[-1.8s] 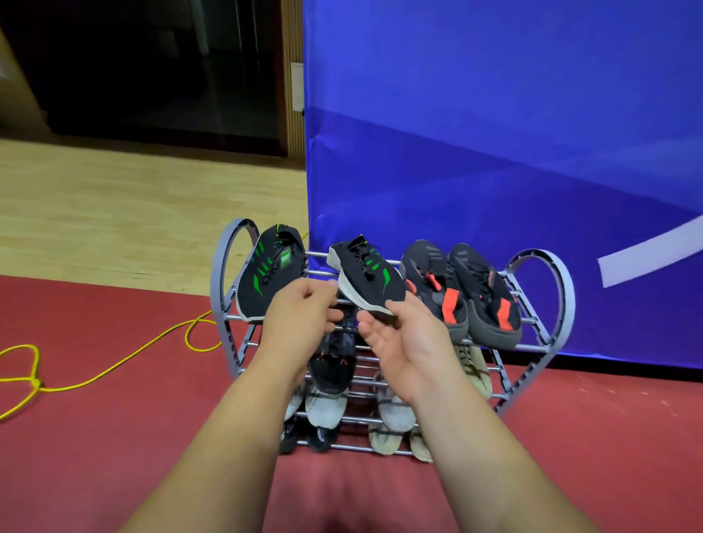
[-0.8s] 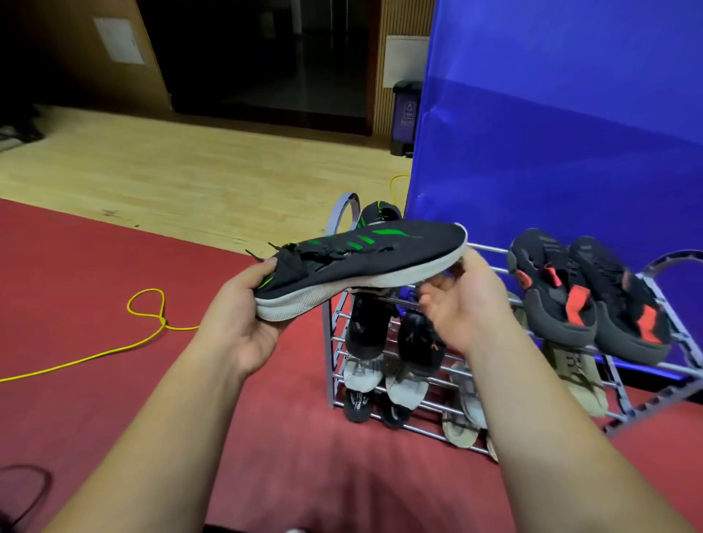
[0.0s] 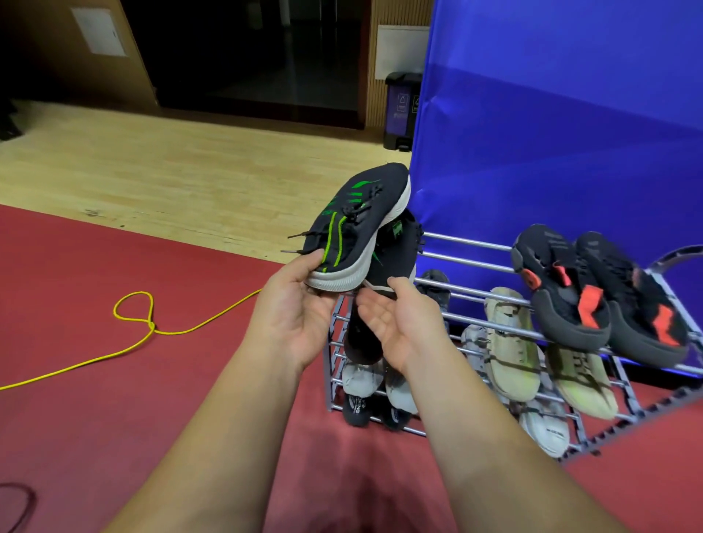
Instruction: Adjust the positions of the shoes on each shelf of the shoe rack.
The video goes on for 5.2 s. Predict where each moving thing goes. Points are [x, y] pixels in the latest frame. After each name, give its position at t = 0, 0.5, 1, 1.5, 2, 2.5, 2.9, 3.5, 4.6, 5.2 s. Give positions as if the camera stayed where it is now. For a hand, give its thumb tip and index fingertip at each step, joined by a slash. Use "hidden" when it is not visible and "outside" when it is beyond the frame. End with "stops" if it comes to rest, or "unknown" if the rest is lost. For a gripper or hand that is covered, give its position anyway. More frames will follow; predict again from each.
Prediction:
black sneaker with green stripes: [357, 223] [394, 247] [389, 250] [401, 250] [412, 253] [392, 301] [392, 301] [410, 244] [397, 250] [398, 251]
black sneaker with green stripes and tongue label: [395, 251] [456, 256] [458, 258] [463, 255] [485, 216] [465, 262] [492, 219] [460, 269] [453, 258] [450, 258]
left hand: [329, 260]/[339, 249] [381, 275]/[367, 264] [374, 272]/[360, 259] [429, 295]/[400, 267] [402, 235]/[383, 226] [359, 217]/[383, 226] [437, 248]/[431, 240] [418, 281]/[392, 250] [406, 288]/[370, 262] [415, 292]/[376, 264]
right hand: [385, 281]/[371, 289] [462, 295]/[446, 304] [458, 300]/[444, 306] [461, 297]/[445, 297] [512, 267]/[485, 264] [589, 254]/[552, 260] [506, 234]/[482, 241] [476, 277]/[469, 283] [427, 300]/[457, 270] [421, 309]/[455, 267]

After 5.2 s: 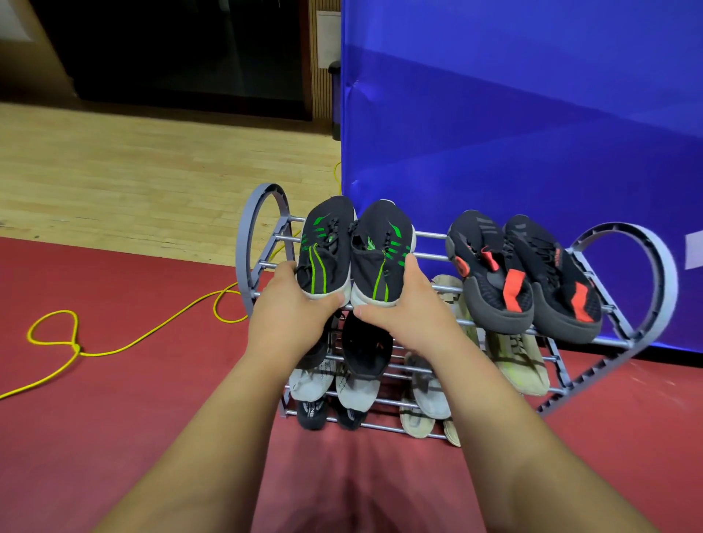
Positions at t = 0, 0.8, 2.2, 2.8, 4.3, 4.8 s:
dark gray sneaker with orange heel tab: [490, 270] [507, 269] [488, 269] stops
beige sneaker: [518, 362] [518, 362] [521, 360] [579, 384] [558, 374] [527, 366]
beige sneaker: [453, 302] [453, 302] [477, 355] [470, 352] stops
left hand: [343, 291]/[303, 264] [544, 330]/[507, 295] [469, 361]/[460, 366] [460, 361]/[446, 368] [575, 384]/[568, 402] [467, 358]/[445, 358]
right hand: [349, 309]/[386, 260] [569, 338]/[591, 321] [522, 381]/[513, 379] [615, 416]/[597, 412] [543, 364]/[539, 366] [529, 372]/[529, 373]

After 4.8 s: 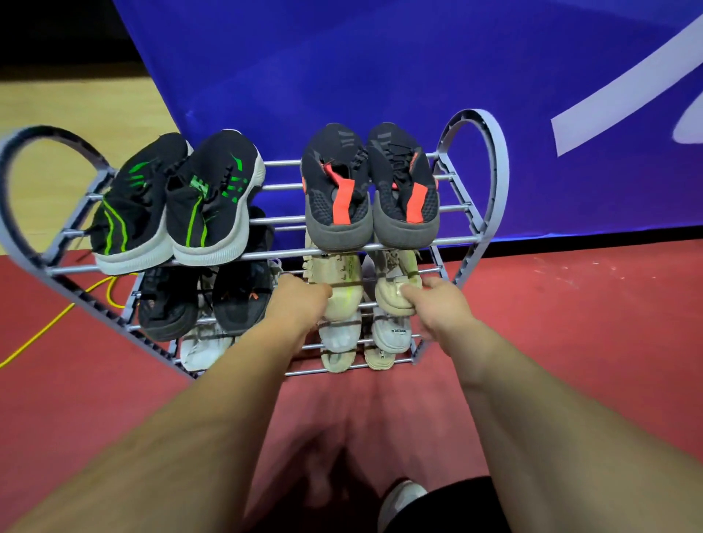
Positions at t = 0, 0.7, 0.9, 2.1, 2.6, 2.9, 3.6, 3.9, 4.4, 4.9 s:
beige sneaker: [397, 281] [393, 281] [393, 281] [383, 275] [383, 275] [383, 275] [392, 281] stops
beige sneaker: [336, 284] [330, 276] [316, 273] [335, 297] [332, 273] [323, 271] [330, 273] [343, 275] stops
left hand: [332, 287]/[317, 292] [313, 307]/[325, 298] [289, 298]/[310, 287] [265, 280]/[270, 278] [314, 281]/[316, 281] [327, 295]/[319, 287] [356, 303]/[319, 291] [360, 306]/[330, 295] [367, 299]/[334, 274] [363, 298]/[336, 279]
right hand: [403, 287]/[409, 287] [401, 288]/[407, 284] [414, 285]/[421, 300] [379, 302]/[378, 318] [330, 282]/[315, 287] [324, 292]/[327, 311] [408, 289]/[412, 287] [408, 285]/[412, 281] [409, 284]/[414, 286] [405, 279]/[411, 283]

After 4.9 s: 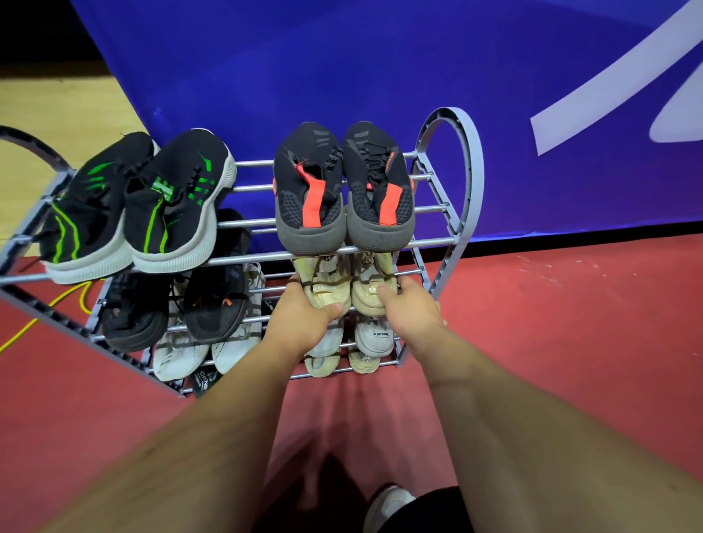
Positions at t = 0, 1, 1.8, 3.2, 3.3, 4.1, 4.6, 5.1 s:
beige sneaker: [373, 284] [371, 284] [342, 281] stops
beige sneaker: [324, 281] [321, 285] [275, 269] stops
black sneaker with small orange logo: [216, 297] [216, 297] [203, 304] [210, 302] [212, 302] [232, 319] [211, 357] [170, 370]
black sneaker with dark gray sole: [135, 312] [135, 312] [130, 307] [146, 300] [145, 302] [100, 309] stops
left hand: [341, 303]/[314, 283] [325, 308]/[304, 292] [168, 354]/[159, 368] [165, 318]/[132, 319] [168, 323]/[131, 321] [126, 312]/[141, 344] [143, 348]/[143, 370] [129, 409]/[143, 409]
right hand: [384, 282]/[391, 286] [386, 303]/[393, 297] [210, 318]/[226, 356] [218, 319]/[227, 348] [220, 317]/[231, 345] [311, 287]/[292, 309] [303, 301]/[286, 335] [248, 295]/[252, 316]

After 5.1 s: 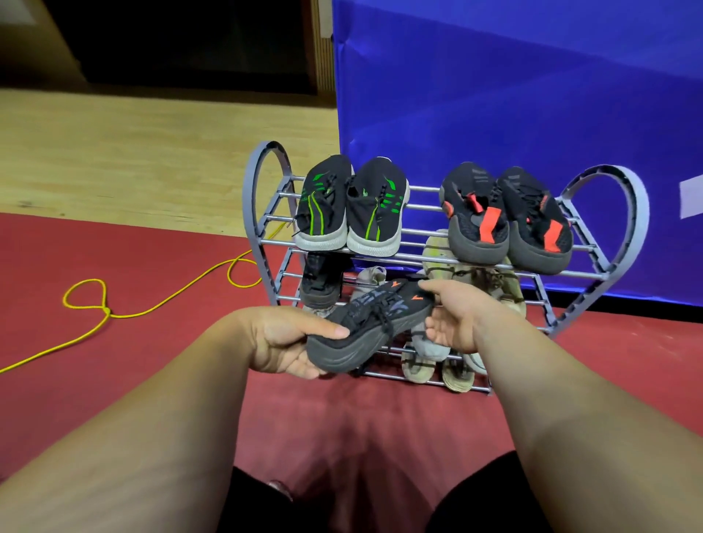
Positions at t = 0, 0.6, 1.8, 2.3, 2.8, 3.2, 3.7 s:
black sneaker with small orange logo: [370, 324] [371, 289] [366, 285] stops
left hand: [350, 342]/[348, 347] [379, 279]/[368, 296] [342, 294]/[312, 284] stops
right hand: [416, 287]/[418, 302] [379, 284]/[381, 283] [351, 304]/[365, 277] [350, 295]/[369, 272] [353, 296]/[369, 273] [348, 299]/[368, 276] [347, 300]/[369, 279]

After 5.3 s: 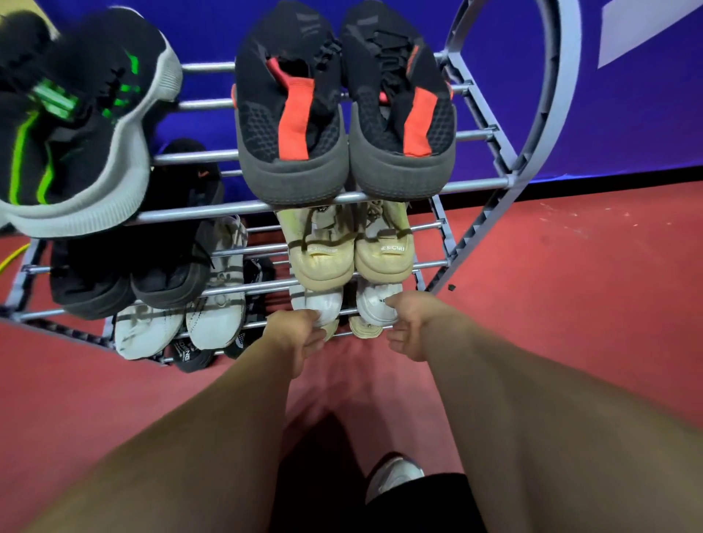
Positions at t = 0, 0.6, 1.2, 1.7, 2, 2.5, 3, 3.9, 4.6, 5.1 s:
white sneaker: [316, 302] [305, 317] [252, 409] [316, 428] [372, 418] [341, 324] [314, 313] [336, 304] [332, 305] [329, 305]
left hand: [319, 314]/[320, 318] [299, 335]/[304, 343] [191, 407]/[212, 394] [229, 361]/[240, 361] [280, 363]/[284, 369] [295, 306]/[304, 309] [311, 308]/[316, 315] [331, 317]/[329, 304] unknown
right hand: [384, 303]/[387, 307] [386, 333]/[395, 328] [383, 360]/[400, 362] [407, 348]/[446, 353] [438, 385]/[444, 426] [366, 317]/[373, 343] [317, 308]/[307, 322] [387, 305]/[385, 304] [375, 304]/[385, 284] [365, 318]/[366, 312]

